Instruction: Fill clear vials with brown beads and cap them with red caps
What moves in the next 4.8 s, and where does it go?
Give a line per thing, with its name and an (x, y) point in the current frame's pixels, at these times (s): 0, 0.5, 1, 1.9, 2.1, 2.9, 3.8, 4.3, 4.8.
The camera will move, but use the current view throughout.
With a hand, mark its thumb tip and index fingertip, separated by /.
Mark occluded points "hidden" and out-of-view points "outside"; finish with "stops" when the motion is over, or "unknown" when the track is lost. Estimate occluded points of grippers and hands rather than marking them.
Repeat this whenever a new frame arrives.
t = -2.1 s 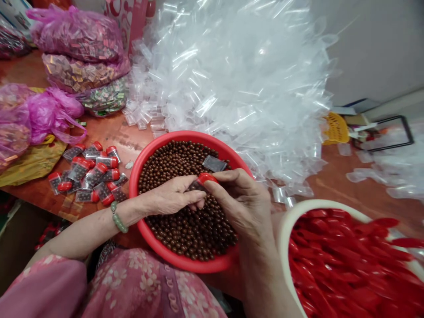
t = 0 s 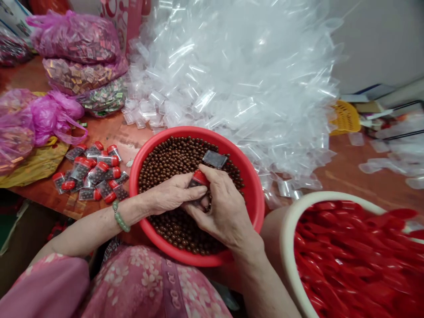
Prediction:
clear vial with brown beads: (197, 186) (202, 202) hidden hidden hidden hidden hidden hidden hidden
clear plastic vial: hidden (159, 199) (159, 199) (161, 191) (171, 192) (208, 191) (188, 183) (191, 189) (184, 186)
left hand: (218, 190)/(207, 197) (202, 179)/(204, 189) (106, 150)/(106, 159) (156, 189)/(156, 188) (163, 189)/(161, 189) (180, 181)/(180, 176) (188, 178)/(190, 169) (205, 193)/(197, 191) (196, 195)/(199, 189)
right hand: (187, 197)/(198, 165) (183, 204)/(198, 170) (179, 200)/(174, 182) (160, 195)/(160, 191) (173, 200)/(169, 193) (204, 198)/(198, 184) (190, 198)/(183, 176) (203, 201)/(202, 191) (231, 179)/(236, 182)

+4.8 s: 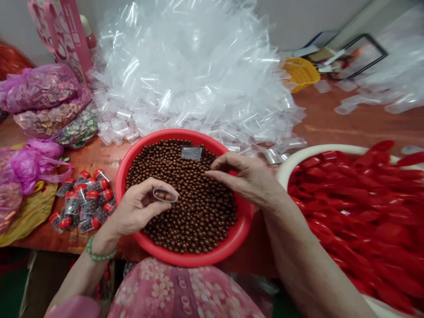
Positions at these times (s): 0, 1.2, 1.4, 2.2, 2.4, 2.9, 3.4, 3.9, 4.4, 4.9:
clear plastic vial: (165, 195) (157, 181) (156, 182) (160, 191) (160, 194) (161, 191) (166, 202) (168, 199) (170, 205) (164, 202)
clear plastic vial: hidden hidden hidden (208, 179) (214, 172) (195, 184) stops
left hand: (172, 202)/(175, 196) (165, 193)/(164, 179) (165, 193)/(165, 180) (176, 200)/(171, 191) (175, 203)/(172, 191) (173, 202)/(173, 188) (177, 209)/(179, 198) (181, 215)/(181, 199) (183, 220)/(181, 211) (174, 224)/(175, 204)

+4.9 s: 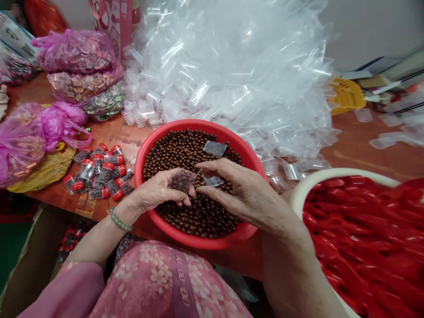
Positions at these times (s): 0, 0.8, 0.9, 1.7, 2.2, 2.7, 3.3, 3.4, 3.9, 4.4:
clear plastic vial: (183, 180) (184, 187) (185, 186) (175, 170) (183, 171) (186, 177) (216, 165) (234, 165) (234, 163) (203, 163)
bunch of red caps: hidden hidden hidden hidden hidden hidden hidden hidden (347, 216) (306, 201)
left hand: (192, 200)/(195, 184) (196, 206)/(191, 196) (196, 203)/(191, 194) (188, 174)/(189, 172) (194, 176)/(192, 173) (198, 182)/(195, 178) (229, 179)/(228, 175) (239, 179)/(240, 177) (236, 174)/(240, 173) (206, 170)/(207, 171)
right hand: (200, 186)/(193, 173) (188, 195)/(196, 188) (188, 192)/(199, 185) (231, 177)/(230, 177) (346, 223)/(347, 215) (302, 217)/(301, 216) (288, 217)/(283, 208) (290, 216)/(288, 214) (323, 213)/(325, 207) unknown

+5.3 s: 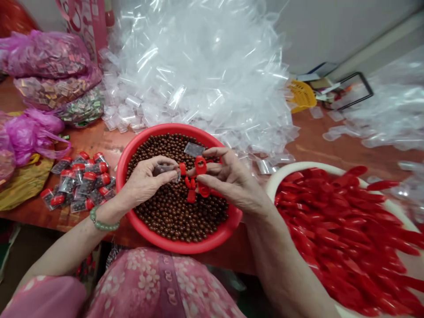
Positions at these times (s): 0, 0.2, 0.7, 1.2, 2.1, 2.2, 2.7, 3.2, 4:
clear plastic vial: (167, 171) (166, 173) (155, 171) (158, 174) (165, 174) (166, 175) (161, 173) (158, 174) (157, 175)
bunch of red caps: (199, 179) (199, 181) (204, 168) stops
red cap: (183, 170) (180, 171) (170, 173) (175, 173) (166, 161) (164, 161) (164, 159) (161, 159) (160, 161)
left hand: (181, 174)/(180, 169) (181, 177)/(180, 170) (176, 173)/(169, 176) (175, 189)/(177, 177) (175, 185)/(180, 183) (177, 184)/(179, 185) (158, 151)/(171, 172) (154, 152)/(169, 176) (153, 148)/(163, 177)
right hand: (198, 176)/(202, 160) (181, 183)/(179, 177) (181, 187)/(181, 178) (179, 177)/(171, 165) (168, 160)/(169, 159) (165, 159)/(168, 159) (154, 180)/(160, 159) (148, 188)/(152, 154) (159, 164)/(154, 158)

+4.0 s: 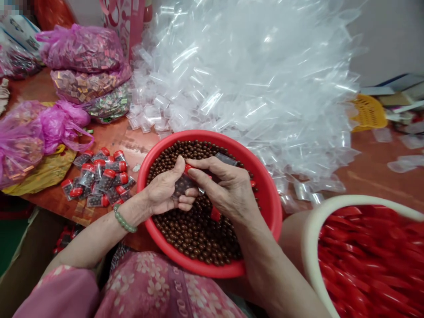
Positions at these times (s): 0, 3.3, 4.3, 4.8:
clear plastic vial: hidden (196, 199) (192, 191) (189, 189)
bunch of red caps: (225, 196) (225, 196) (234, 186) (240, 187)
left hand: (183, 154)/(191, 188) (190, 204)/(200, 203) (196, 202)/(207, 192) (198, 197)/(203, 187)
right hand: (189, 173)/(183, 166) (278, 222)/(271, 218) (221, 185)/(219, 175) (233, 193)/(230, 180)

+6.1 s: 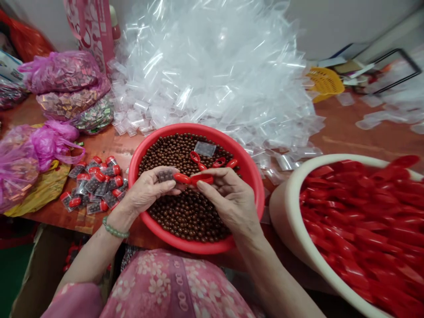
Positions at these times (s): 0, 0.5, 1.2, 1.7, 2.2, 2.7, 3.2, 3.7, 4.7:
clear plastic vial: (166, 177) (167, 181) (161, 180) (166, 185) (167, 186) (165, 184) (165, 188) (119, 184) hidden
clear plastic vial: (205, 148) (205, 148) (205, 148) (205, 148) (205, 148) (205, 148) (205, 148) (203, 149) (209, 141)
bunch of red caps: (213, 163) (213, 163) (213, 163) (213, 163) (213, 163) (213, 163) (213, 163) (213, 163) (226, 180)
red cap: (189, 178) (183, 188) (180, 184) (188, 175) (164, 179) (162, 177) (161, 181) (119, 176) hidden
left hand: (179, 185)/(178, 172) (182, 185)/(181, 177) (182, 181)/(176, 182) (186, 198)/(182, 190) (186, 198)/(182, 202) (183, 193)/(177, 201) (184, 201)/(172, 206) (133, 180)/(131, 181) (208, 188)/(218, 187)
right hand: (196, 182)/(200, 175) (186, 196)/(179, 173) (179, 188)/(180, 178) (193, 175)/(199, 172) (170, 180)/(171, 175) (159, 205)/(162, 171) (162, 200)/(158, 175) (201, 159)/(196, 150) (197, 149)/(204, 141)

